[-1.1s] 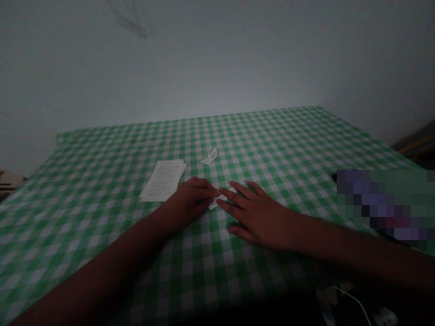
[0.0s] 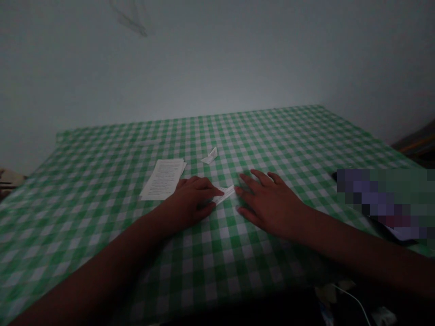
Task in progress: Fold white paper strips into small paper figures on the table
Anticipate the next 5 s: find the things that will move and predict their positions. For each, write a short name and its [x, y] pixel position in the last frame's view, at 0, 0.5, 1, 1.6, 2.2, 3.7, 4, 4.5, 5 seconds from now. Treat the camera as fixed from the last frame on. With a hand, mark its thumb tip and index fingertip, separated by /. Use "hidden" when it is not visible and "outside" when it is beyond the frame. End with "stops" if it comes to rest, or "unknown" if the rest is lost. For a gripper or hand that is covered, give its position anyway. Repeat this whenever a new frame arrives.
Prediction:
small folded white printed paper: [223, 194] [229, 204] stops
left hand: [214, 204]/[224, 196] [225, 216]/[233, 206] [227, 218]/[233, 207] [229, 221]/[232, 204] [229, 222]/[232, 202] [226, 214]/[228, 205] stops
right hand: [241, 209]/[236, 190] [237, 196]/[235, 198] [233, 207]/[233, 200] [239, 221]/[232, 199] [234, 199]/[236, 196] [239, 186]/[237, 182] [233, 194]/[235, 187] [233, 193]/[236, 185] [232, 213]/[233, 195]

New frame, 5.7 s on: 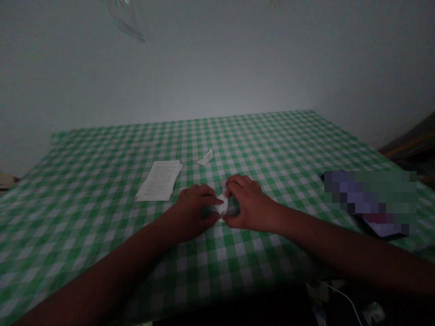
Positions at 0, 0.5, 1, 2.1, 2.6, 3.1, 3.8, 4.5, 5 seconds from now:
left hand: [217, 216]/[224, 205] [218, 217]/[225, 206] [219, 218]/[225, 206] [211, 211]/[219, 194] [218, 216]/[218, 197] [216, 215]/[216, 198] [215, 212]/[224, 198] [212, 207]/[217, 202] [208, 206]/[213, 204]
right hand: [226, 217]/[227, 199] [228, 202]/[231, 188] [227, 208]/[229, 195] [228, 203]/[224, 191] [228, 203]/[225, 191] [228, 202]/[226, 190] [223, 199]/[225, 197] [228, 200]/[226, 199] [226, 201]/[224, 202]

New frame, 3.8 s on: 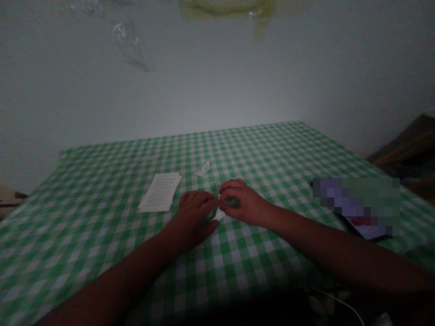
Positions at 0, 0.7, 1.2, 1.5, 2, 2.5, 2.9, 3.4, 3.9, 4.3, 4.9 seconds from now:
left hand: [213, 221]/[221, 207] [211, 216]/[215, 211] [206, 216]/[211, 214] [204, 216]/[211, 214] [207, 217]/[213, 213] [206, 215]/[212, 213] [204, 213]/[212, 213] [206, 217]/[211, 218] [209, 216]/[213, 218] [210, 215]/[210, 214] [213, 219]/[212, 214]
right hand: [220, 208]/[222, 206] [224, 209]/[223, 208] [223, 210]/[221, 210] [223, 210]/[221, 211] [224, 215]/[221, 214] [231, 207]/[230, 210] [231, 209]/[228, 210] [232, 212]/[228, 213] [227, 213]/[223, 216] [226, 213]/[224, 214] [224, 211]/[225, 211]

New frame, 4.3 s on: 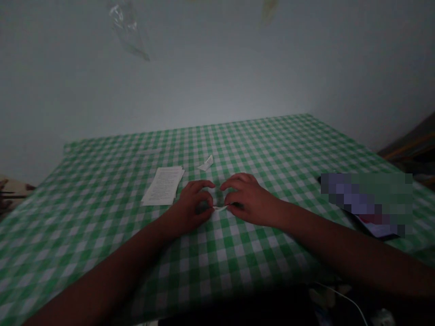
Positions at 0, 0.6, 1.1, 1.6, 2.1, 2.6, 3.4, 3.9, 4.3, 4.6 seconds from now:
small folded white printed paper: [220, 208] [222, 206] [221, 203] [222, 202] stops
left hand: [213, 209]/[212, 208] [216, 213]/[215, 209] [216, 207]/[217, 207] [215, 208]/[218, 207] [212, 207]/[219, 200] [210, 203]/[216, 197] [209, 203]/[214, 200] stops
right hand: [229, 208]/[227, 208] [227, 206]/[228, 206] [227, 204]/[228, 205] [226, 202]/[227, 203] [227, 202]/[227, 204] [232, 201]/[229, 203] [234, 196]/[230, 198] [233, 196]/[234, 202] [232, 198]/[231, 203] [235, 199]/[234, 201]

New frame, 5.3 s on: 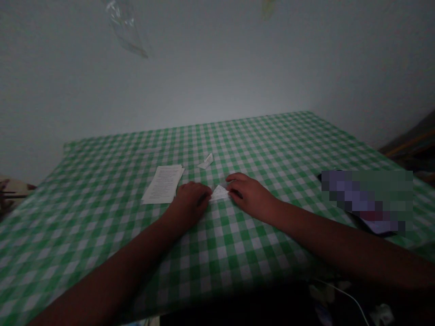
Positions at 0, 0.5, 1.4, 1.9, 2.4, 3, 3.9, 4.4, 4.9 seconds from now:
small folded white printed paper: [220, 193] [222, 194] [225, 195] [225, 193] [226, 194] [219, 202] stops
left hand: [208, 198]/[212, 197] [207, 203]/[225, 197] [205, 204]/[226, 198] [205, 204]/[226, 198] [207, 204]/[227, 198] [212, 209]/[222, 202] [216, 206]/[221, 204] [215, 213]/[221, 204] [217, 211]/[219, 205]
right hand: [230, 193]/[226, 195] [231, 195]/[227, 194] [234, 195]/[231, 198] [229, 192]/[228, 195] [232, 192]/[232, 195] [230, 204]/[227, 207] [227, 218]/[226, 220] [228, 222]/[225, 216] [223, 218]/[220, 209]

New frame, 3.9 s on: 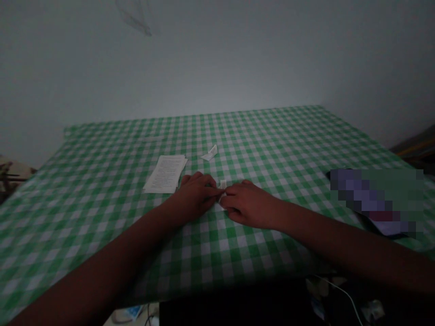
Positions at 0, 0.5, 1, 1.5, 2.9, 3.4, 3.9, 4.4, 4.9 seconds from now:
left hand: [218, 198]/[223, 196] [217, 205]/[224, 196] [220, 203]/[222, 197] [221, 205]/[224, 196] [222, 201]/[223, 195] [221, 199]/[222, 194] [226, 205]/[223, 194] [222, 202]/[230, 197] [218, 204]/[231, 209]
right hand: [229, 210]/[228, 212] [231, 214]/[227, 209] [226, 210]/[222, 201] [225, 204]/[226, 205] [232, 207]/[230, 212] [233, 209]/[232, 212] [238, 207]/[239, 211] [239, 181]/[228, 175] [236, 189]/[229, 186]

